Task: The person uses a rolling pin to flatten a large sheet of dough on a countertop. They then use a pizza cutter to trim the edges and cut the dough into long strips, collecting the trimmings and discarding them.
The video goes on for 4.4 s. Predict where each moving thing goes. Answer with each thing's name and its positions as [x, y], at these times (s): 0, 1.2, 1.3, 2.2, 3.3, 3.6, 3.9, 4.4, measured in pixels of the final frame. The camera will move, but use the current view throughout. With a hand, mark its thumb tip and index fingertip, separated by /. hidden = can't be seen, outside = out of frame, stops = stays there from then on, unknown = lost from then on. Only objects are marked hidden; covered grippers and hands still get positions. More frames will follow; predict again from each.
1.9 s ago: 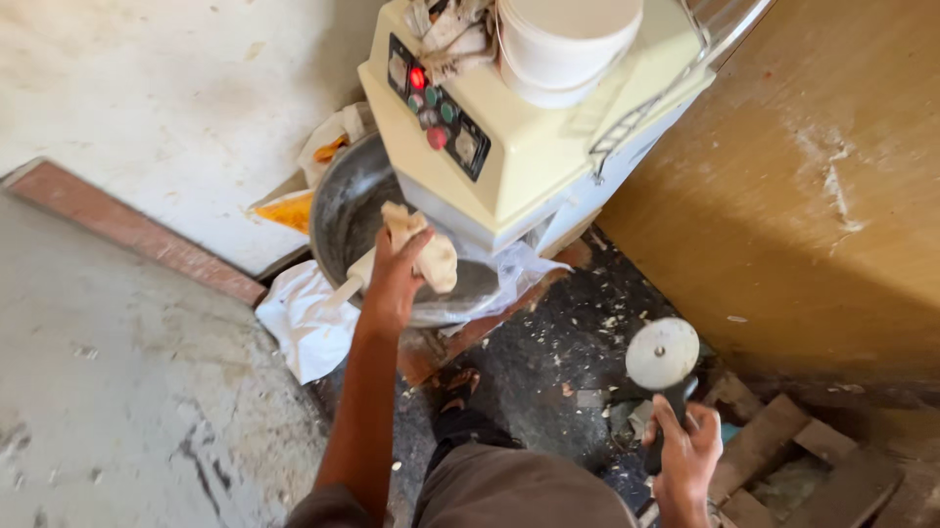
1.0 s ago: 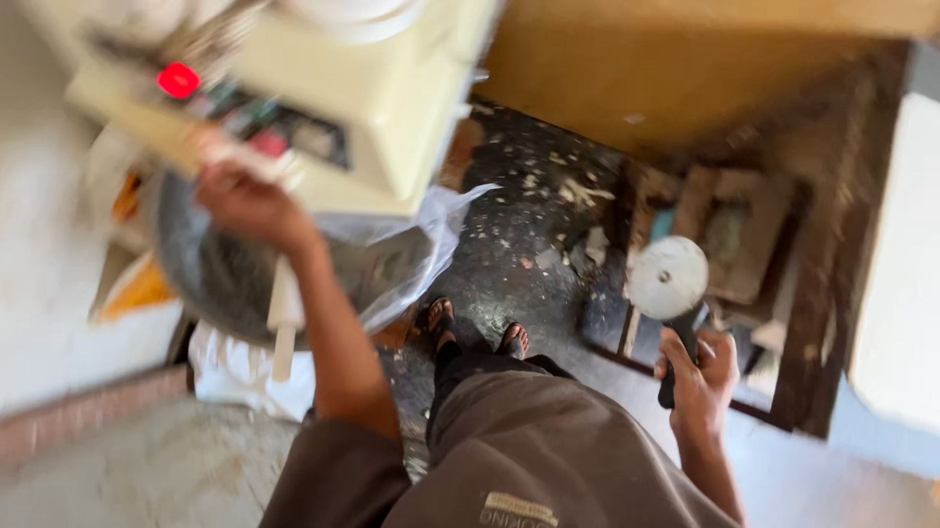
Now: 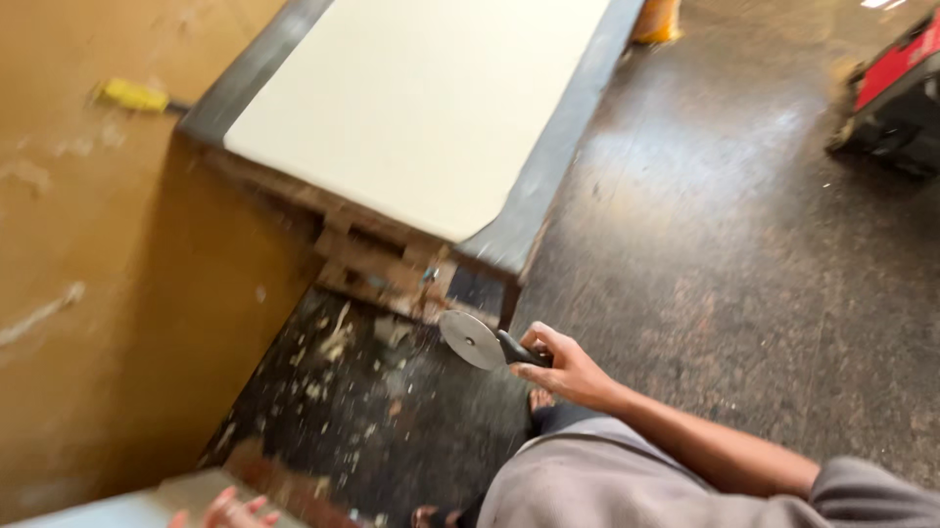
pizza cutter with black handle: [489, 345] [835, 73] [837, 71] outside outside outside [703, 53] [679, 138]
right hand: [513, 361]/[521, 346] [847, 83]/[855, 88] [849, 77]/[857, 82] outside outside outside [720, 37]/[708, 39] [705, 137]/[695, 115]

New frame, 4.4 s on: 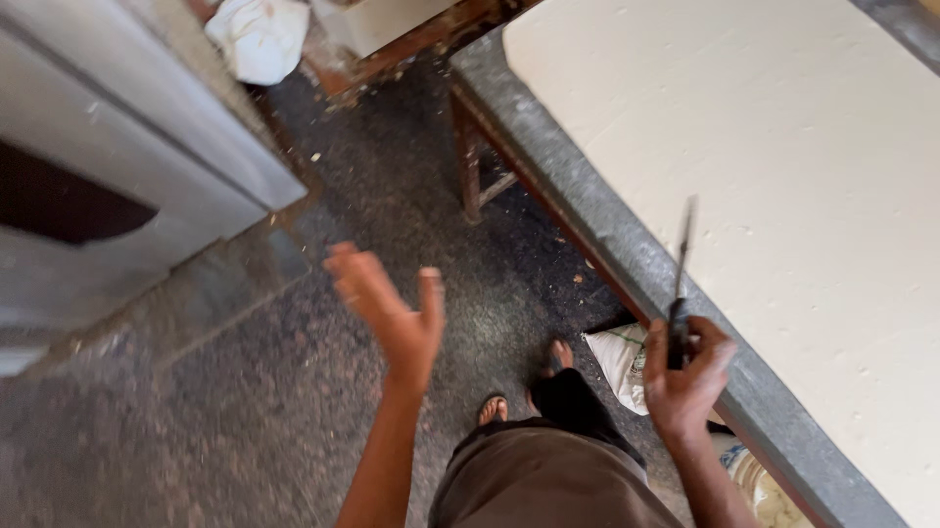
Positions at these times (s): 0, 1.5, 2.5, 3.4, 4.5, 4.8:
pizza cutter with black handle: [681, 282] outside outside outside outside outside
left hand: [436, 271]/[363, 247] outside outside outside stops
right hand: [665, 320]/[699, 318] outside outside outside outside outside

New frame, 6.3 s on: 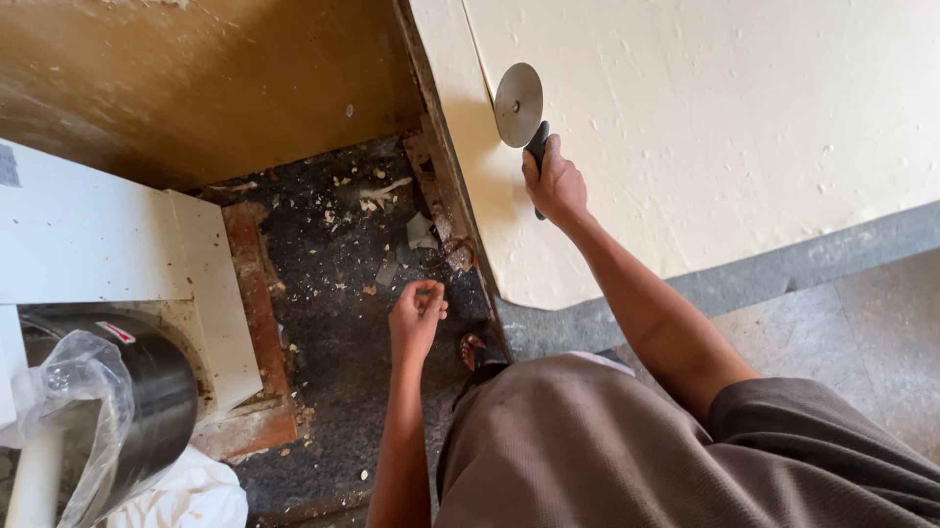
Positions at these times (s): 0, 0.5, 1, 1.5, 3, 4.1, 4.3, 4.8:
pizza cutter with black handle: [524, 131] [550, 176] [597, 250] [756, 219] outside outside outside [918, 210]
left hand: [441, 286]/[435, 287] [459, 296]/[453, 295] [483, 269]/[477, 266] [640, 193]/[618, 161] [795, 227]/[810, 170] [762, 270]/[753, 231] [772, 268]/[764, 229] [749, 264]/[745, 224]
right hand: [525, 155]/[546, 147] [552, 205]/[574, 194] [600, 287]/[623, 277] [747, 262]/[759, 265] outside outside outside [869, 237]/[880, 237]

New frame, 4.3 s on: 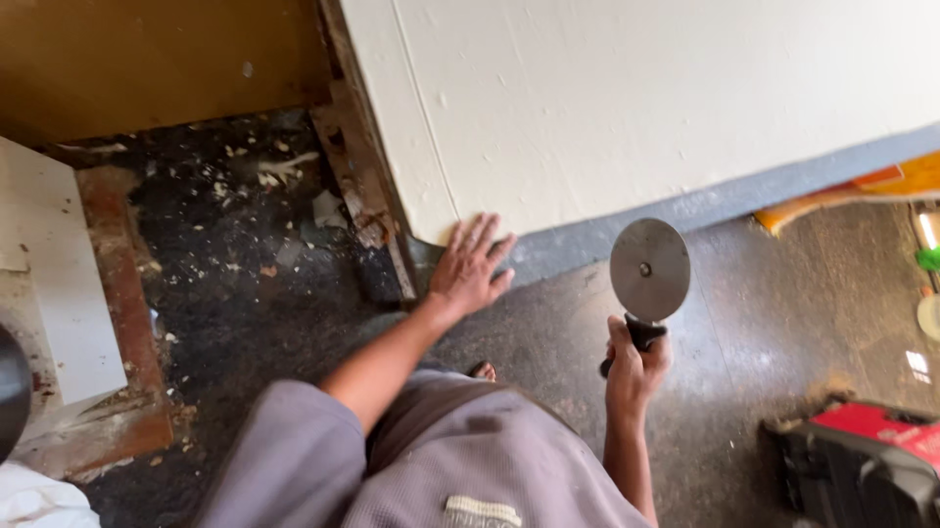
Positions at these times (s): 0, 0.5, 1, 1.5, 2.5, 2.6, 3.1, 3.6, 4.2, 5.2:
pizza cutter with black handle: [646, 299] [600, 235] [542, 146] outside outside outside [456, 11] [518, 178] [545, 189] outside
left hand: [513, 278]/[513, 238] [496, 272]/[499, 232] [391, 194]/[353, 158] [395, 161]/[344, 127] [395, 159]/[342, 122] [396, 161]/[343, 123] [416, 163]/[360, 123] [439, 176]/[385, 134] [435, 164]/[375, 134] [426, 201]/[369, 178]
right hand: [623, 330]/[626, 339] [563, 257]/[573, 258] [526, 169]/[527, 179] [466, 6]/[468, 23] outside outside [451, 33]/[470, 35] [516, 207]/[532, 196] [542, 207]/[544, 208] outside

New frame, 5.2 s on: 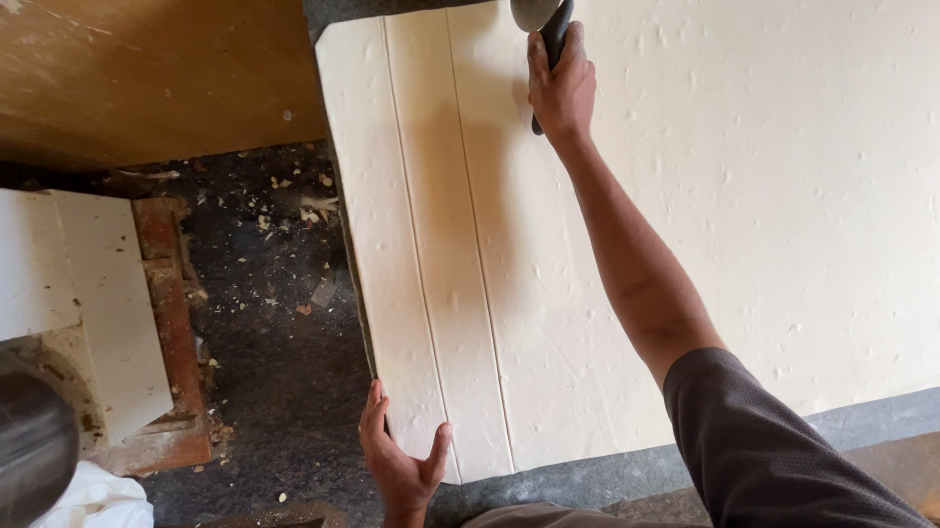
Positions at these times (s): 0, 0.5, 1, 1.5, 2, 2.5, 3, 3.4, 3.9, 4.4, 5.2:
pizza cutter with black handle: [543, 19] [537, 59] [561, 272] [588, 493] outside [578, 453] [580, 259] [579, 94] [573, 10] [573, 7] [583, 15]
left hand: [441, 425]/[381, 398] [436, 429]/[379, 403] [411, 435]/[357, 403] [413, 452]/[363, 422] [414, 433]/[355, 405] [385, 443]/[319, 410] [390, 459]/[319, 423] [405, 459]/[330, 426] [403, 456]/[332, 424] stops
right hand: [532, 36]/[549, 47] [528, 80]/[553, 75] [550, 295]/[570, 291] [570, 521]/[585, 499] outside [565, 491]/[574, 468] [565, 284]/[571, 286] [566, 119]/[576, 128] [565, 19]/[586, 32] [567, 16]/[588, 16] [568, 19]/[591, 20]

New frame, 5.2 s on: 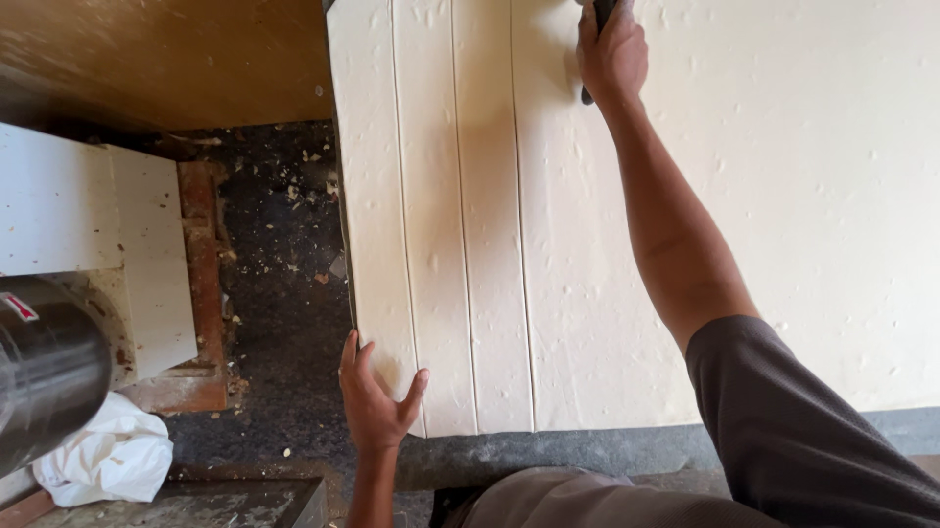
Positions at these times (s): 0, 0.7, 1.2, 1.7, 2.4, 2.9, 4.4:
pizza cutter with black handle: [601, 6] [591, 146] [596, 257] [598, 389] [650, 196] outside [623, 81]
left hand: [425, 373]/[371, 342] [420, 358]/[365, 329] [411, 366]/[353, 331] [416, 378]/[357, 348] [406, 345]/[343, 310] [401, 316]/[327, 326] [400, 329]/[335, 328]
right hand: [588, 10]/[608, 10] [581, 172]/[608, 166] [589, 279]/[618, 272] [592, 417]/[613, 404] [644, 215]/[650, 223] outside/[633, 1] [619, 106]/[638, 106]

